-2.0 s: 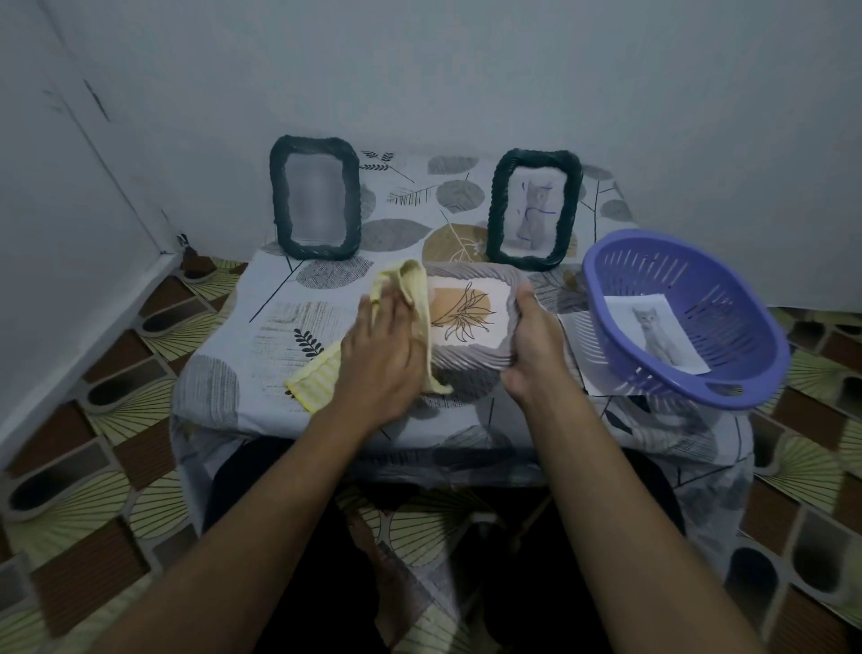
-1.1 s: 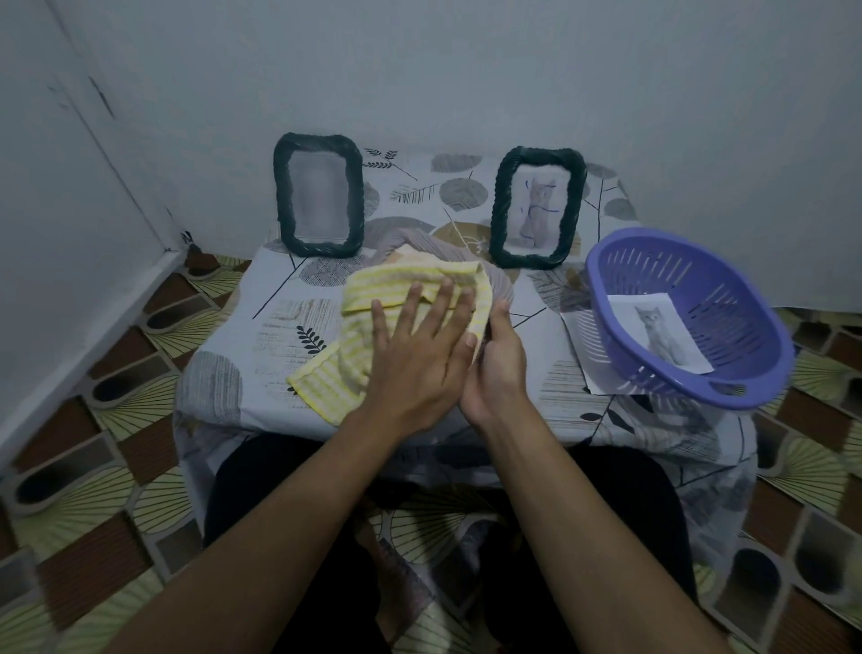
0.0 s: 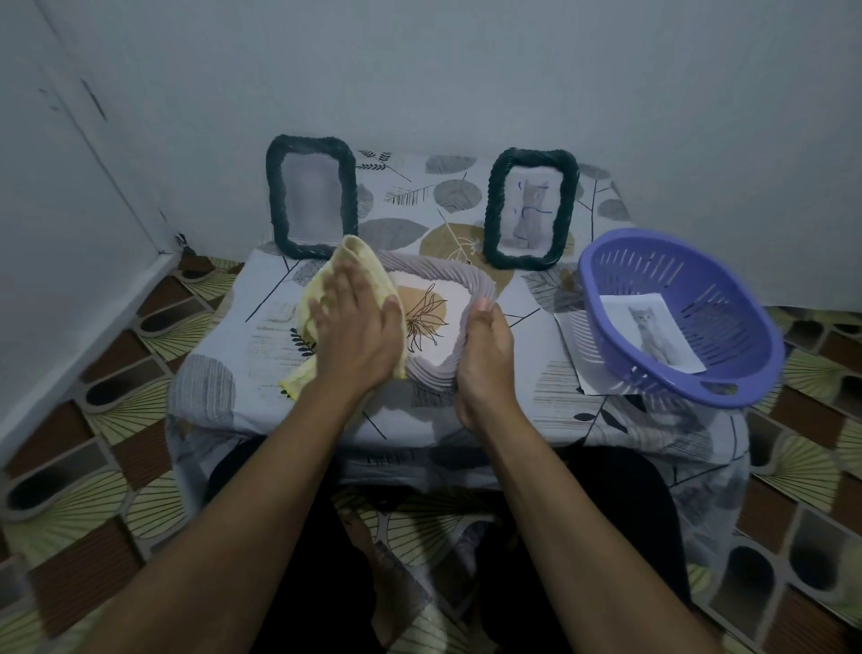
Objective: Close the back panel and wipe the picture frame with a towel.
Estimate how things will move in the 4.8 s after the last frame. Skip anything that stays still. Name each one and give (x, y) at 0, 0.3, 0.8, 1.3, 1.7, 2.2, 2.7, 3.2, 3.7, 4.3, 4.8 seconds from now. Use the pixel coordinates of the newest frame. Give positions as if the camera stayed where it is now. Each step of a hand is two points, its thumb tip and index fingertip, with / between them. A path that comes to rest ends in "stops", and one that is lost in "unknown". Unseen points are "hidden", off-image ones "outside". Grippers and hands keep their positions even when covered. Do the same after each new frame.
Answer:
yellow striped towel: (347, 313) (386, 338) (388, 318) (362, 319) (388, 322) (378, 345) (370, 357) (357, 351) (378, 342) (388, 330) (361, 349)
lilac-gray picture frame with flower print: (411, 317) (425, 321) (418, 315) (415, 319) (450, 305) (457, 310) (446, 322) (442, 326) (432, 329) stops
left hand: (389, 296)/(348, 263) (448, 352)/(457, 295) (457, 308)/(439, 254) (418, 277)/(380, 241) (439, 314)/(433, 263) (388, 282)/(387, 305) (383, 291)/(371, 335) (385, 296)/(345, 272) (438, 316)/(433, 263) (463, 303)/(474, 255) (398, 303)/(345, 293)
right hand: (475, 294)/(448, 296) (495, 293)/(468, 289) (486, 295)/(468, 285) (480, 295)/(451, 304) (518, 291)/(484, 295) (536, 298)/(507, 292) (527, 303)/(495, 299) (518, 299)/(484, 298) (499, 301)/(466, 311) (489, 310)/(461, 303) (499, 307)/(473, 299)

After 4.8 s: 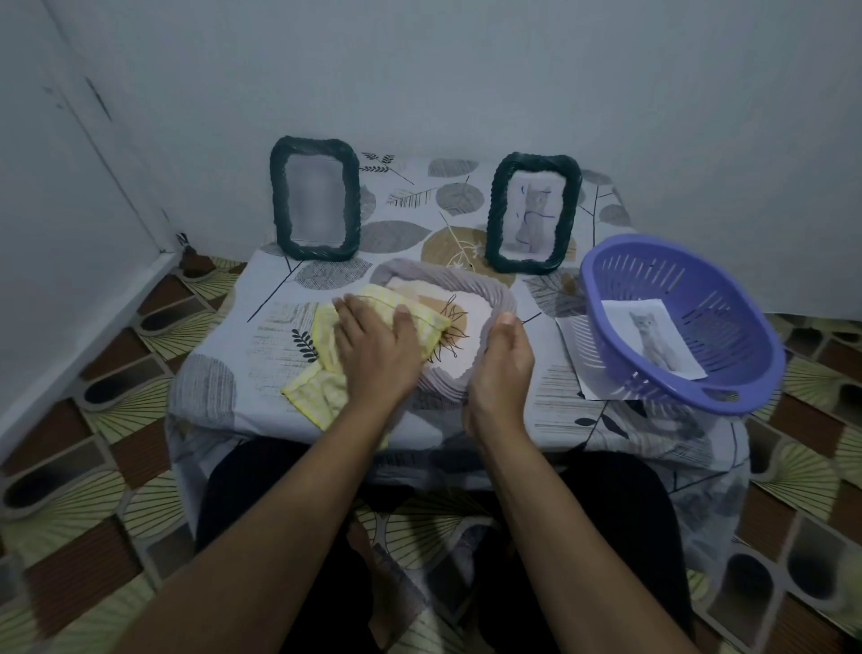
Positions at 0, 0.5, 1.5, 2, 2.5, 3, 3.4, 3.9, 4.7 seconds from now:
yellow striped towel: (364, 351) (375, 364) (393, 356) (388, 334) (370, 372) (298, 340) (286, 333) stops
lilac-gray picture frame with flower print: (434, 329) (446, 282) (461, 322) (456, 305) (498, 311) (467, 325) (438, 339) stops
left hand: (401, 306)/(348, 295) (419, 309)/(381, 281) (475, 361)/(477, 307) (482, 323)/(478, 275) (424, 383)/(419, 327) (339, 338)/(335, 316) (346, 326)/(332, 285) (414, 330)/(415, 307) (422, 314)/(381, 296)
right hand: (502, 310)/(476, 303) (502, 321)/(480, 301) (513, 299)/(454, 294) (506, 287)/(461, 282) (551, 303)/(517, 292) (528, 315)/(489, 308) (497, 317)/(458, 314) (493, 312)/(458, 327) (473, 336)/(463, 322)

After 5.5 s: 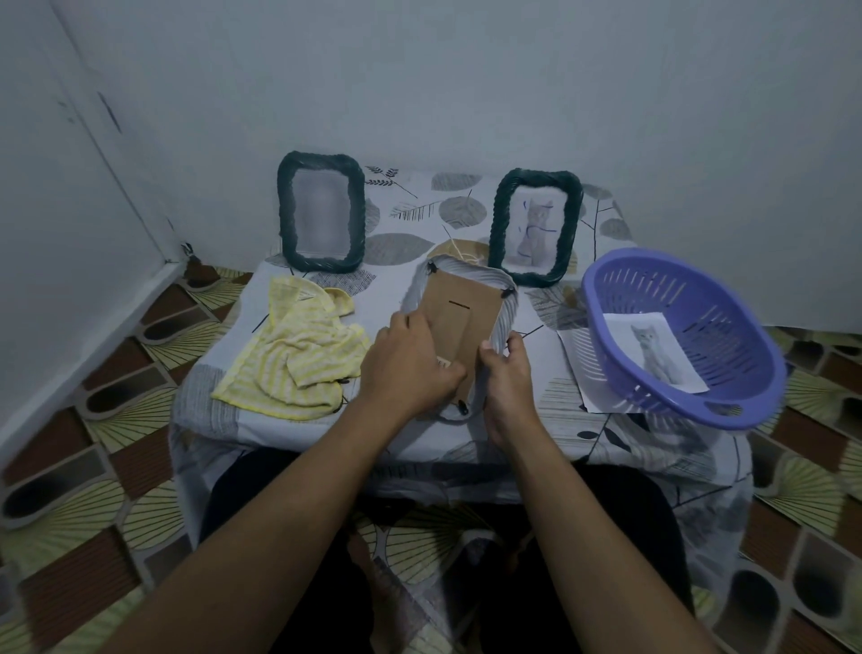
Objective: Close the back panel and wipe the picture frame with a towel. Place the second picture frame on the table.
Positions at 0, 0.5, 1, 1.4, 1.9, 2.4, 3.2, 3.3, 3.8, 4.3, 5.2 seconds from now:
lilac-gray picture frame with flower print: (455, 337) (460, 326) (490, 324) (478, 321) (458, 315) (442, 287) (433, 217) stops
left hand: (459, 361)/(422, 320) (447, 325)/(427, 326) (443, 328)/(451, 330) (425, 333)/(428, 319) (404, 300)/(411, 332) (383, 265)/(424, 293) (386, 203)/(411, 216) (387, 205)/(410, 216) (384, 205)/(413, 219) (379, 203)/(405, 222) (444, 255)/(431, 250)
right hand: (483, 345)/(482, 327) (526, 322)/(492, 320) (451, 333)/(444, 346) (481, 327)/(451, 340) (510, 304)/(492, 318) (489, 280)/(479, 292) (462, 237)/(469, 214) (460, 238)/(472, 215) (457, 241)/(471, 217) (452, 239)/(468, 217) (513, 259)/(512, 246)

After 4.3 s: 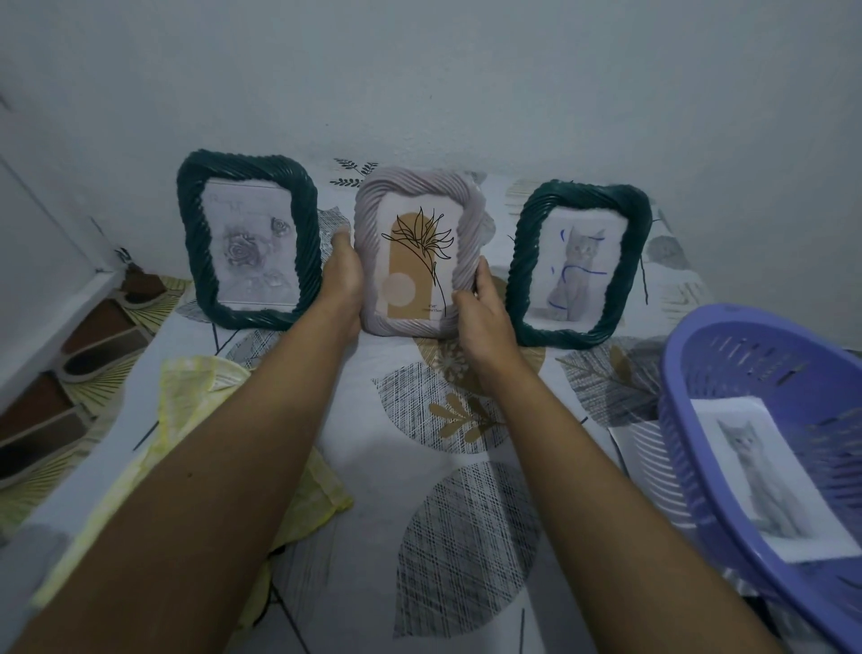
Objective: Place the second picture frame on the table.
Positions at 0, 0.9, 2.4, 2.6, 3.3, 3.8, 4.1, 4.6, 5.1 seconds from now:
dark green picture frame with cat photo: (578, 264) (578, 264) (535, 324) (492, 365) (421, 449) (452, 434) (464, 468) (449, 473) (460, 447)
left hand: (342, 228)/(384, 250) (440, 324)/(420, 310) (474, 379)/(484, 311) (405, 409)/(415, 336) (357, 532)/(380, 474) (412, 553)/(446, 472) (423, 554)/(423, 513) (346, 459)/(379, 481) (398, 458)/(374, 453)
right hand: (453, 292)/(476, 249) (553, 334)/(548, 309) (572, 358)/(566, 337) (540, 415)/(533, 382) (479, 476)/(492, 441) (473, 436)/(508, 440) (518, 441)/(545, 438) (541, 438)/(542, 429) (503, 454)/(513, 397)

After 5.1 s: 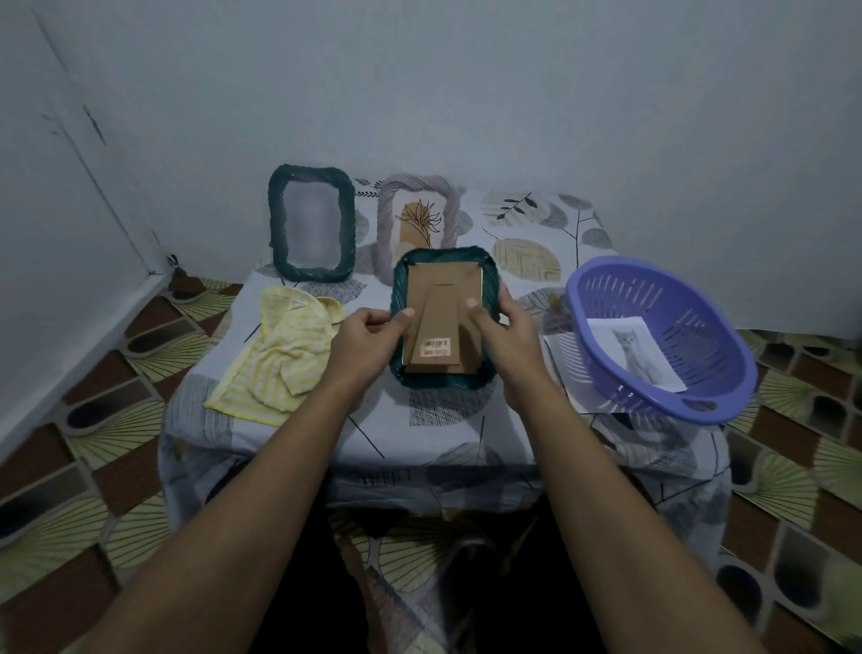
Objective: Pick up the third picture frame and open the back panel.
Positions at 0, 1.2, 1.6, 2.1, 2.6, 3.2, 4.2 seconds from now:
dark green picture frame with cat photo: (444, 318) (455, 365) stops
left hand: (412, 305)/(397, 320) (445, 368)/(406, 360) (447, 364)/(401, 338) (425, 315)/(421, 316) (428, 305)/(418, 318) (434, 332)/(403, 318) (443, 358)/(403, 326)
right hand: (464, 297)/(472, 284) (467, 362)/(505, 343) (466, 365)/(477, 331) (467, 363)/(475, 333) (468, 364)/(475, 333) (467, 365)/(476, 334) (485, 318)/(499, 321)

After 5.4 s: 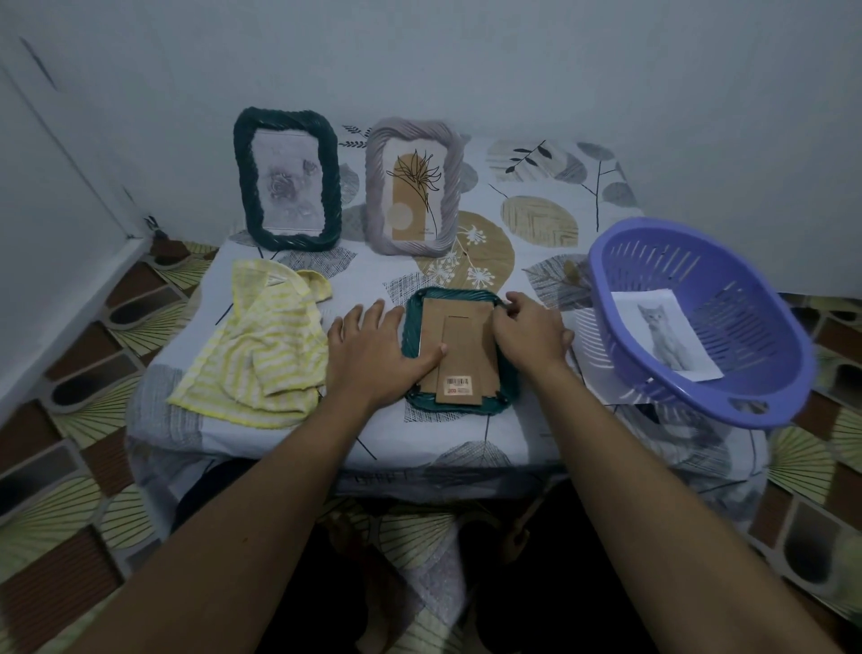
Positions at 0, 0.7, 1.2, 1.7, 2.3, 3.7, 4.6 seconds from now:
left hand: (444, 344)/(399, 304) (443, 343)/(400, 304) (433, 401)/(424, 375) (428, 412)/(420, 386) (431, 398)/(427, 383) (444, 344)/(410, 314) (445, 343)/(414, 321)
right hand: (503, 305)/(505, 294) (471, 352)/(470, 319) (471, 353)/(469, 321) (471, 353)/(468, 323) (472, 352)/(469, 322) (498, 378)/(513, 351) (514, 385)/(511, 366)

